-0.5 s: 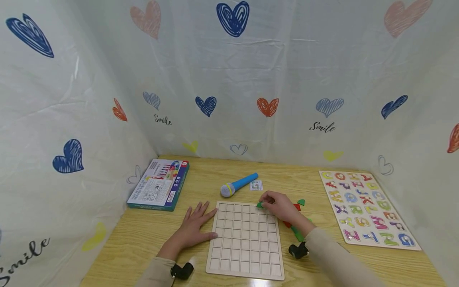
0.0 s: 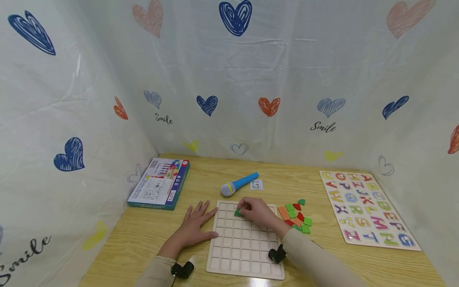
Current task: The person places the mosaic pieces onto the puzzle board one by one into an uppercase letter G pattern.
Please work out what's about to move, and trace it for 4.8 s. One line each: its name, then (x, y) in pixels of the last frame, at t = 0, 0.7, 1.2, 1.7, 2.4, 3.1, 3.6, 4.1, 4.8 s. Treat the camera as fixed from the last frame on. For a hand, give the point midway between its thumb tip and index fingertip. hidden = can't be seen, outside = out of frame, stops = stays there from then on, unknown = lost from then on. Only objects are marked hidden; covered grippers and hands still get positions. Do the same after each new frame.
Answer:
light green square mosaic piece: (290, 207) (290, 207) (290, 207) (290, 207) (290, 207) (291, 207) (291, 206) (281, 205) (256, 209)
right hand: (236, 212) (227, 215) (227, 216) (240, 210) (279, 207) (289, 208) (289, 208) (279, 207) (254, 209)

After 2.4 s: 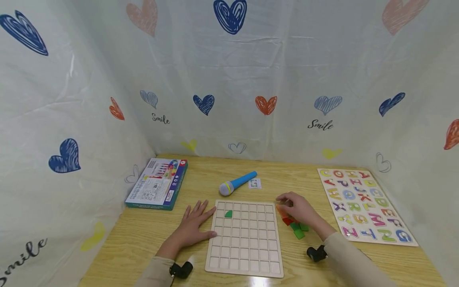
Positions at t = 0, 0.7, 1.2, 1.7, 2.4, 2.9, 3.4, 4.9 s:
light green square mosaic piece: (288, 205) (289, 205) (290, 204) (279, 204) (255, 208) (243, 209) (236, 213) (237, 214)
right hand: (277, 206) (287, 206) (287, 206) (277, 205) (252, 208) (241, 209) (234, 214) (263, 208)

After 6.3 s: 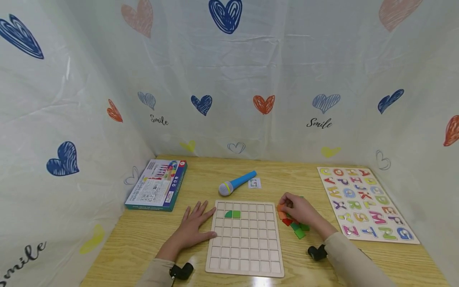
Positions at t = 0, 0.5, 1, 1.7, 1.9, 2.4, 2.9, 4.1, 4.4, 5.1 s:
orange square mosaic piece: (280, 207) (271, 204) (249, 213) (244, 215) stops
dark green quarter-circle mosaic piece: (299, 199) (299, 199) (299, 199) (299, 199) (299, 199) (299, 199) (299, 198) (295, 199) (279, 206) (253, 215)
right hand: (279, 208) (268, 204) (247, 212) (242, 217) (243, 216) (262, 210) (293, 201) (295, 199) (278, 205) (251, 213)

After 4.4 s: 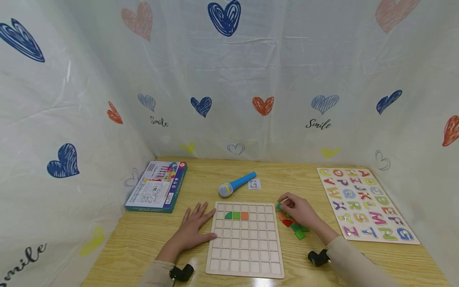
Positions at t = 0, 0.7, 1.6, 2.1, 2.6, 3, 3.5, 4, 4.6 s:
dark green quarter-circle mosaic piece: (279, 207) (253, 216) stops
light green square mosaic piece: (290, 214) (290, 214) (290, 214) (290, 214) (290, 214) (290, 213) (283, 211) (252, 216) (229, 221)
right hand: (278, 206) (251, 214) (250, 218) (272, 211) (286, 214) (287, 215) (280, 213) (250, 217) (227, 222)

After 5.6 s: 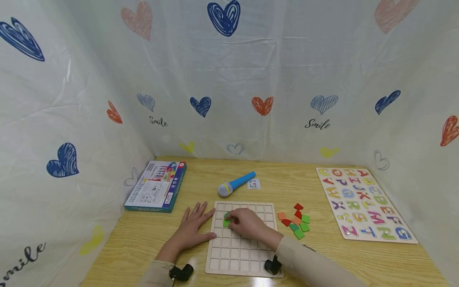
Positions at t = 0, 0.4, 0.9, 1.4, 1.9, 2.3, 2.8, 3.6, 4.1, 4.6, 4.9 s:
orange square mosaic piece: (281, 216) (281, 216) (282, 216) (282, 216) (282, 217) (278, 213) (260, 217) (227, 231) stops
right hand: (225, 225) (240, 222) (271, 215) (279, 218) (280, 217) (276, 215) (258, 218) (224, 231) (223, 234) (225, 234) (235, 231)

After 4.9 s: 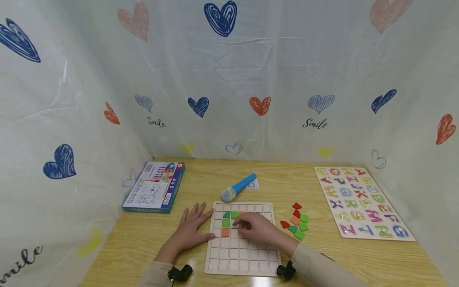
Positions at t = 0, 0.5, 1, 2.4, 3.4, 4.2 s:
light green square mosaic piece: (304, 218) (304, 218) (303, 218) (284, 217) (226, 241) (224, 243)
right hand: (234, 231) (270, 220) (299, 217) (284, 217) (225, 241) (223, 244)

